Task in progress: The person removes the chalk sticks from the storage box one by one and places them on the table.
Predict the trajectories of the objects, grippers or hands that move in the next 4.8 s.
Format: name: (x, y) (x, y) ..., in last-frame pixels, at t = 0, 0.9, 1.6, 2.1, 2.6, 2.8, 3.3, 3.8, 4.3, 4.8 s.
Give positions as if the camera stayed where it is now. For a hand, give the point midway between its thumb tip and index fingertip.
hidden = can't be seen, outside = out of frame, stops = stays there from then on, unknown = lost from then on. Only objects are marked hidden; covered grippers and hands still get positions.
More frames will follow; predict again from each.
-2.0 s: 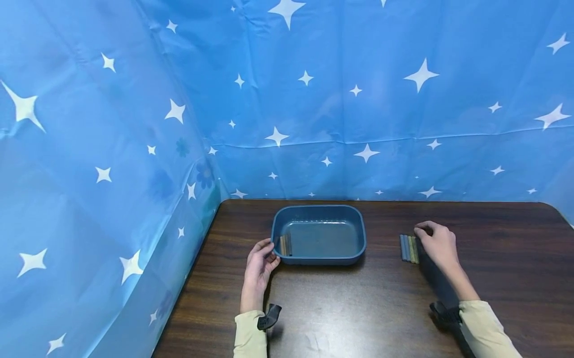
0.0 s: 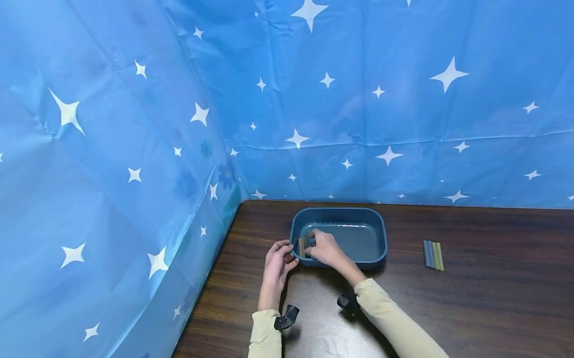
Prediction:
dark gray chalk stick: (307, 245) (306, 243) (306, 241) (315, 233) (347, 217) (367, 214) (410, 213) (440, 221) (457, 235) (462, 255)
right hand: (300, 239) (295, 241) (299, 235) (306, 224) (337, 208) (356, 205) (395, 203) (423, 209) (440, 223) (446, 243)

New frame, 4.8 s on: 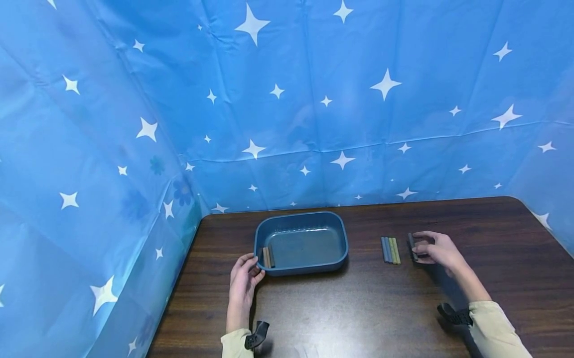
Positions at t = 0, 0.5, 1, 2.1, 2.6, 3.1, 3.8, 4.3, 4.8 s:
dark gray chalk stick: (413, 247) (404, 250) (400, 251) hidden (396, 250) stops
right hand: (400, 237) (391, 241) (390, 242) (355, 220) (331, 221) (300, 234) (277, 245) (271, 247) (264, 246)

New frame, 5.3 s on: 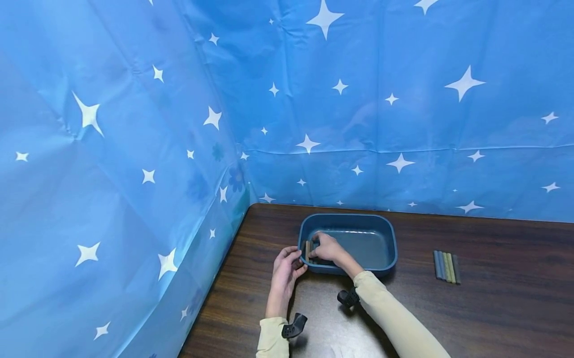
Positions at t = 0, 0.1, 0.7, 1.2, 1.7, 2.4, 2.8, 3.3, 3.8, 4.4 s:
dark gray chalk stick: (313, 250) (313, 250) (313, 250) (322, 248) (340, 246) (372, 245) (391, 244) (421, 249) (445, 257) (462, 266)
right hand: (303, 242) (303, 242) (304, 241) (312, 238) (330, 234) (359, 230) (378, 231) (406, 235) (427, 244) (446, 253)

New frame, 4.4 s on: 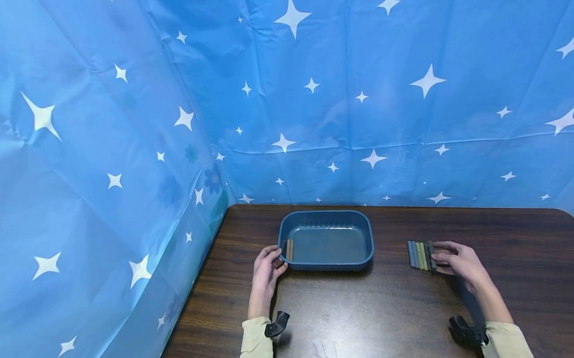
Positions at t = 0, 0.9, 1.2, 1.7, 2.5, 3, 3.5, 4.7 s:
right hand: (418, 243) (420, 242) (411, 235) (388, 228) (337, 233) (312, 239) (295, 240) (281, 239)

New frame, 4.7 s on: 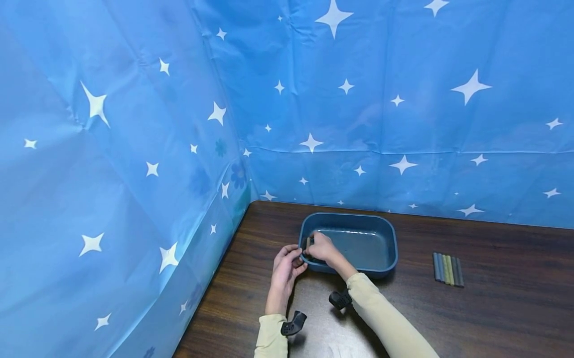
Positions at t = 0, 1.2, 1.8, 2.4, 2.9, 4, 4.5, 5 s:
tan chalk stick: (309, 245) (344, 237) (381, 232) (421, 237) (446, 251) (469, 274) (466, 274) (464, 273)
right hand: (301, 239) (329, 224) (364, 218) (401, 220) (424, 233) (449, 256) (449, 257) (448, 250)

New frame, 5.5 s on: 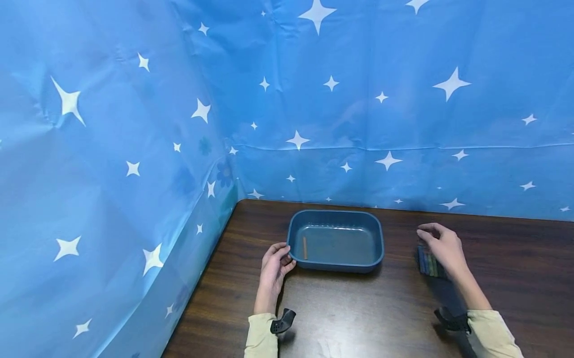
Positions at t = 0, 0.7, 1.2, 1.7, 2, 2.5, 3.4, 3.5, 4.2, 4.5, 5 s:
orange-brown chalk stick: (305, 248) (305, 248) (305, 248) (305, 248) (305, 246) (297, 244) (296, 241) (298, 241) (349, 225) (378, 220) (411, 229)
right hand: (402, 225) (355, 220) (329, 226) (305, 234) (297, 237) (290, 236) (289, 234) (291, 233) (339, 217) (365, 211) (397, 221)

